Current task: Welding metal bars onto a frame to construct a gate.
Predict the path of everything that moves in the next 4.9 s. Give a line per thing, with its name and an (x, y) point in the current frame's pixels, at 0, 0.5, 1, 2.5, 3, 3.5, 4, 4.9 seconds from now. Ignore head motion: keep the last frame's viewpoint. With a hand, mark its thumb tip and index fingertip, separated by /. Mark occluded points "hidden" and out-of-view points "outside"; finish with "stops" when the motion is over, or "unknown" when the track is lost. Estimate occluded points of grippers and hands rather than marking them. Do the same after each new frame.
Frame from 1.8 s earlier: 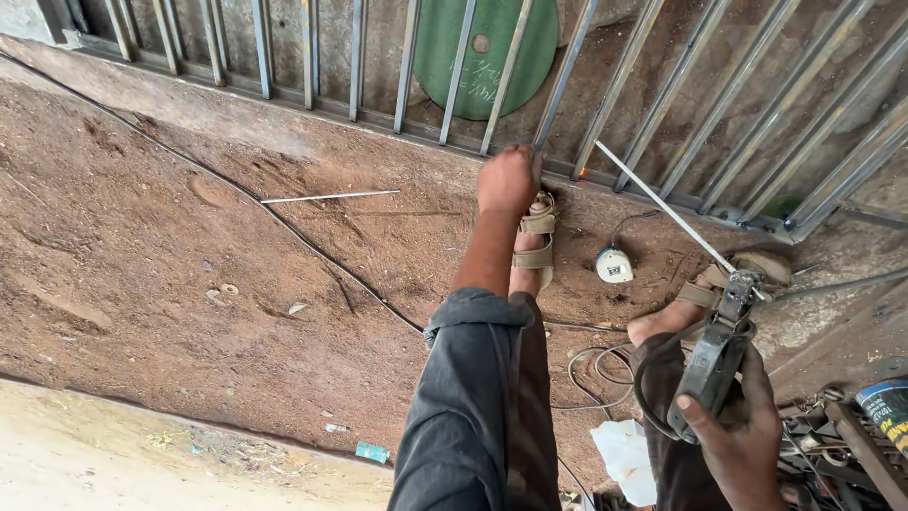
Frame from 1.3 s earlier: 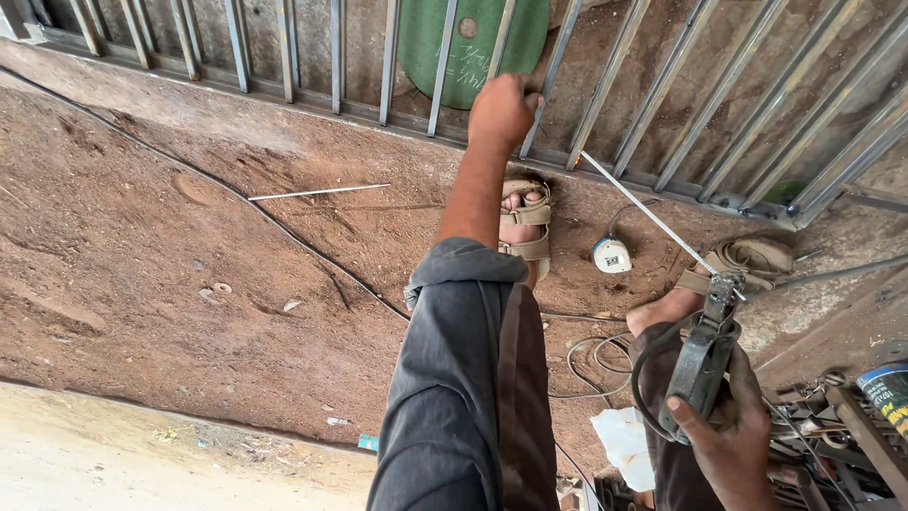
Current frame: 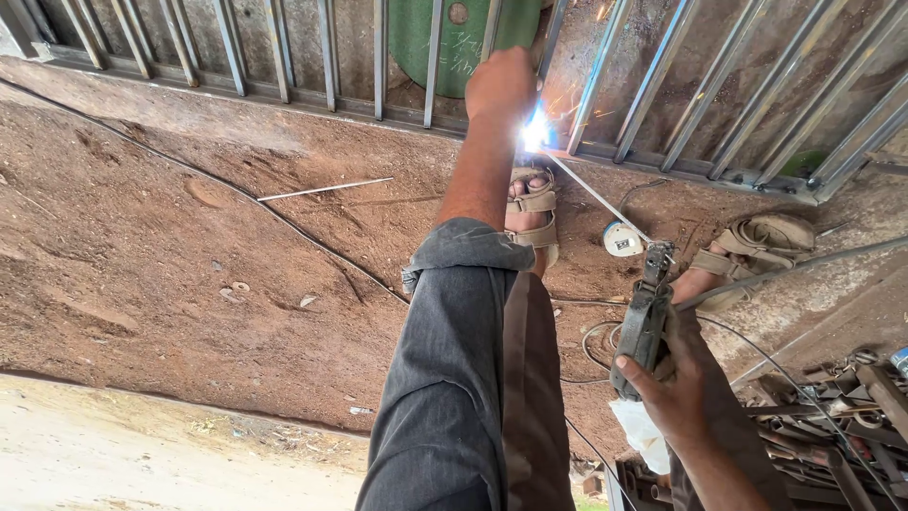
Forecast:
welding electrode holder with rod: (643, 321) (638, 321) (644, 316) (679, 312) (691, 355) (623, 315) (602, 335) (580, 313)
left hand: (532, 80)/(526, 74) (533, 71)/(518, 71) (529, 81)/(518, 69) (497, 125)/(483, 115) (498, 134)/(499, 124) (477, 114)/(467, 109) (480, 108)/(484, 93) (473, 95)/(473, 94)
right hand: (620, 360)/(649, 307) (620, 360)/(648, 303) (631, 356)/(652, 300) (651, 353)/(697, 291) (657, 398)/(727, 340) (585, 361)/(648, 309) (564, 376)/(626, 326) (559, 352)/(603, 298)

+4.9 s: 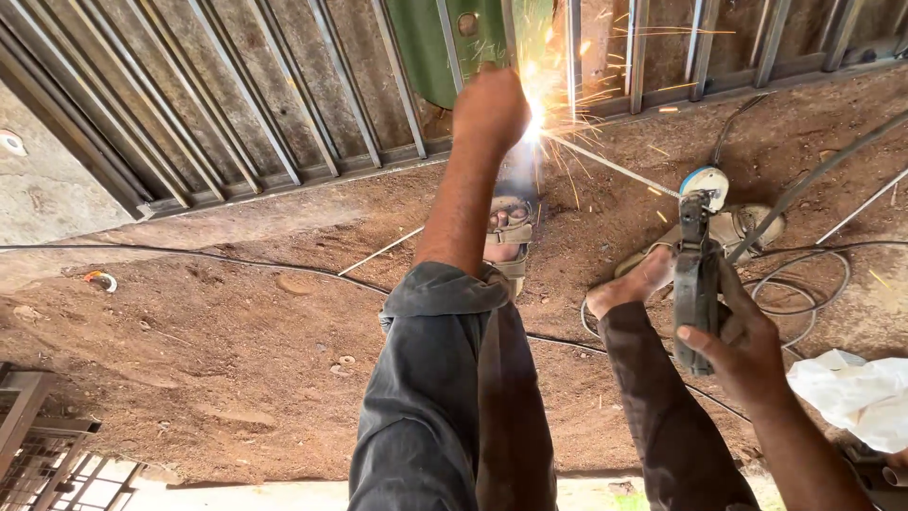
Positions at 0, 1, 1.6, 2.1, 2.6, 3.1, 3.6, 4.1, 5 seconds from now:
welding electrode holder with rod: (697, 284) (700, 273) (739, 299) (673, 310) (661, 299) (652, 285) (650, 279) (636, 286) (637, 278)
left hand: (504, 102)/(504, 101) (513, 106)/(514, 73) (460, 88)/(453, 86) (475, 83)/(462, 78) (478, 84)/(471, 75) (476, 79)/(468, 79) (477, 84)/(463, 77) (474, 81)/(466, 76) (475, 76)/(462, 73)
right hand: (687, 334)/(717, 260) (685, 323)/(716, 252) (698, 349)/(757, 267) (654, 366)/(695, 288) (642, 356)/(677, 276) (631, 339)/(662, 262) (635, 329)/(669, 253) (623, 336)/(664, 261) (627, 333)/(664, 259)

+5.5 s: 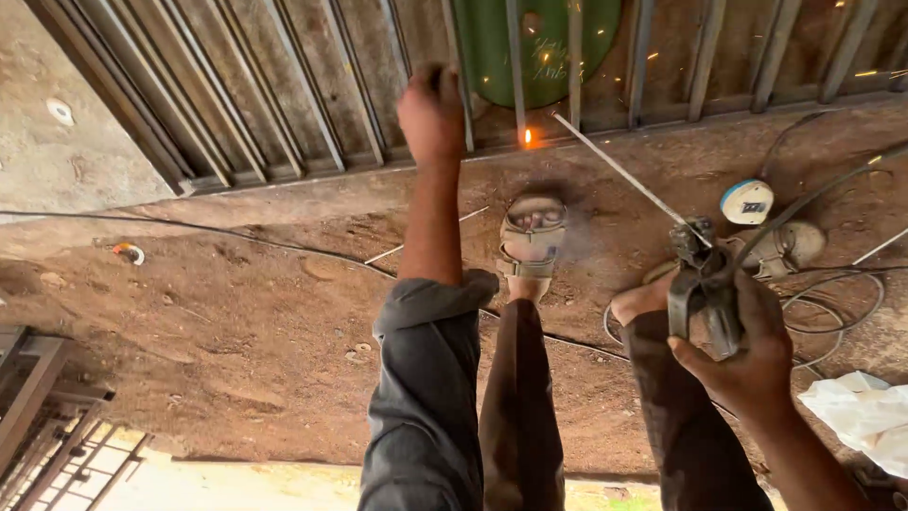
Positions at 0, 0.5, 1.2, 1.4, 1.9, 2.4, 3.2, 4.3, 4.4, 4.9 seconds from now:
welding electrode holder with rod: (704, 288) (670, 281) (665, 276) (652, 277) (625, 269) (616, 275) (596, 276) (635, 276) (632, 279) (610, 266)
left hand: (458, 70)/(452, 75) (482, 138)/(468, 126) (489, 124)/(480, 130) (484, 101)/(477, 110) (481, 104)/(466, 94) (477, 100)/(462, 98) (482, 101)/(462, 97) (403, 137)/(401, 131) (416, 126)/(412, 120) (439, 95)/(432, 92)
right hand: (674, 340)/(732, 268) (653, 334)/(691, 262) (646, 335)/(673, 271) (638, 330)/(670, 260) (612, 319)/(644, 253) (603, 325)/(631, 258) (594, 328)/(619, 268) (623, 325)/(654, 264) (623, 326)/(654, 265) (606, 320)/(627, 245)

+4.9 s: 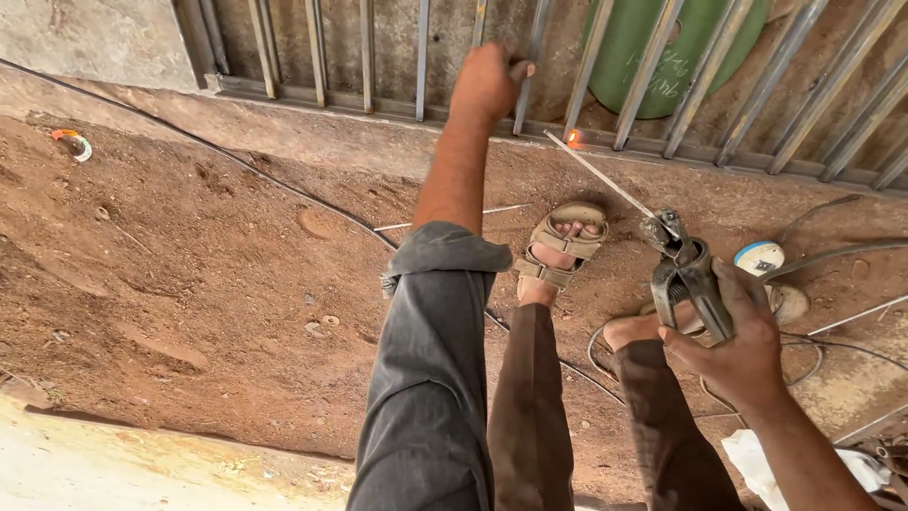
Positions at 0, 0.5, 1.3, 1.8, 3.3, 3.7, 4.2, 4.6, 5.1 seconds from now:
welding electrode holder with rod: (687, 278) (686, 271) (651, 262) (636, 262) (635, 251) (716, 282) (799, 383) (744, 403) (738, 330)
left hand: (533, 63)/(522, 59) (541, 72)/(537, 73) (541, 70)/(515, 51) (533, 67)/(513, 48) (528, 65)/(504, 39) (428, 89)/(425, 97) (465, 273)/(465, 273) (388, 280)/(381, 277) (398, 308)/(388, 325)
right hand: (667, 331)/(716, 260) (664, 325)/(705, 254) (634, 311)/(678, 250) (626, 311)/(662, 252) (624, 308)/(654, 234) (675, 323)/(734, 265) (840, 422)/(763, 340) (760, 466)/(740, 340) (683, 388)/(746, 296)

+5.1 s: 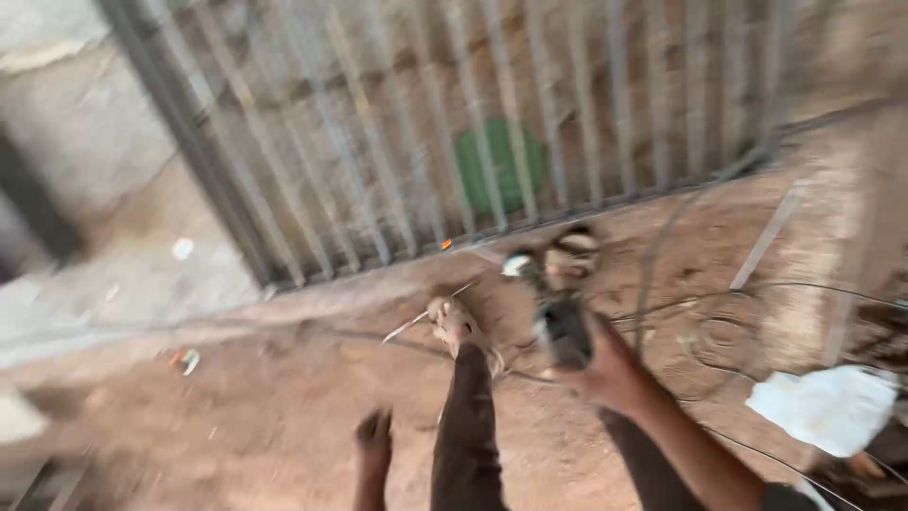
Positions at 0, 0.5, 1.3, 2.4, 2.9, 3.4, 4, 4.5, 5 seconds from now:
welding electrode holder with rod: (560, 324) (569, 294) (533, 293) (531, 289) (528, 289) (524, 291) (517, 283) (531, 286) (511, 286)
left hand: (387, 412)/(384, 430) (422, 194)/(414, 190) (429, 189)/(424, 188) (427, 191)/(419, 193) (426, 194)/(416, 194) (425, 193)/(409, 199) (429, 190)/(414, 198) (380, 193)/(375, 195) (410, 190)/(401, 187)
right hand: (545, 376)/(556, 300) (552, 333)/(568, 276) (524, 336)/(539, 285) (524, 330)/(534, 277) (523, 330)/(534, 278) (522, 329)/(534, 278) (521, 324)/(533, 269) (530, 328)/(536, 277) (510, 330)/(519, 272)

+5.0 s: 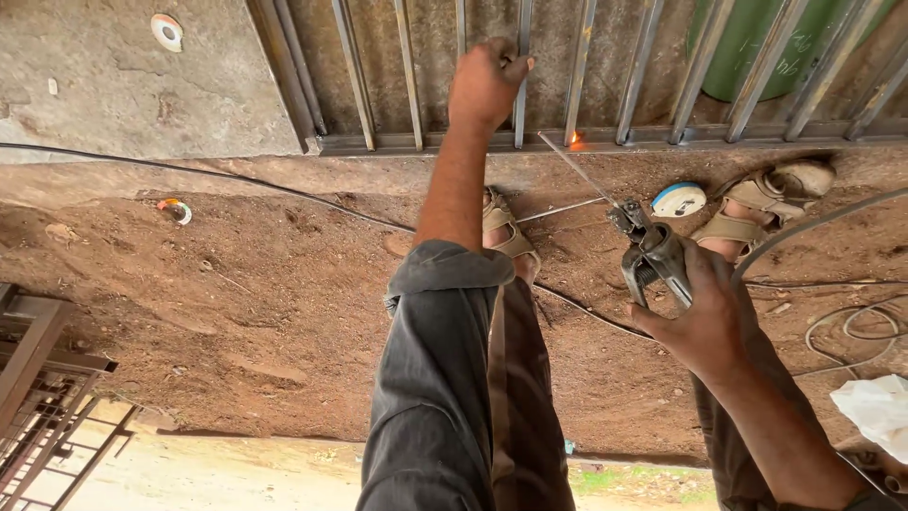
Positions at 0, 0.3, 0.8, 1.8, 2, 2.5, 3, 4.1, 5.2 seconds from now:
welding electrode holder with rod: (653, 255) (655, 255) (650, 251) (636, 252) (632, 253) (620, 253) (620, 253) (616, 247) (595, 222)
left hand: (531, 61)/(515, 51) (535, 62)/(520, 58) (538, 66)/(520, 62) (536, 71)/(511, 60) (539, 74)/(505, 59) (537, 74)/(502, 62) (540, 78)/(499, 59) (484, 50)/(457, 46) (496, 45)/(475, 37)
right hand: (630, 312)/(675, 241) (631, 309)/(679, 238) (630, 305)/(672, 236) (619, 299)/(660, 235) (616, 300)/(658, 236) (615, 294)/(650, 236) (617, 296)/(650, 235) (604, 301)/(639, 234) (586, 268)/(615, 196)

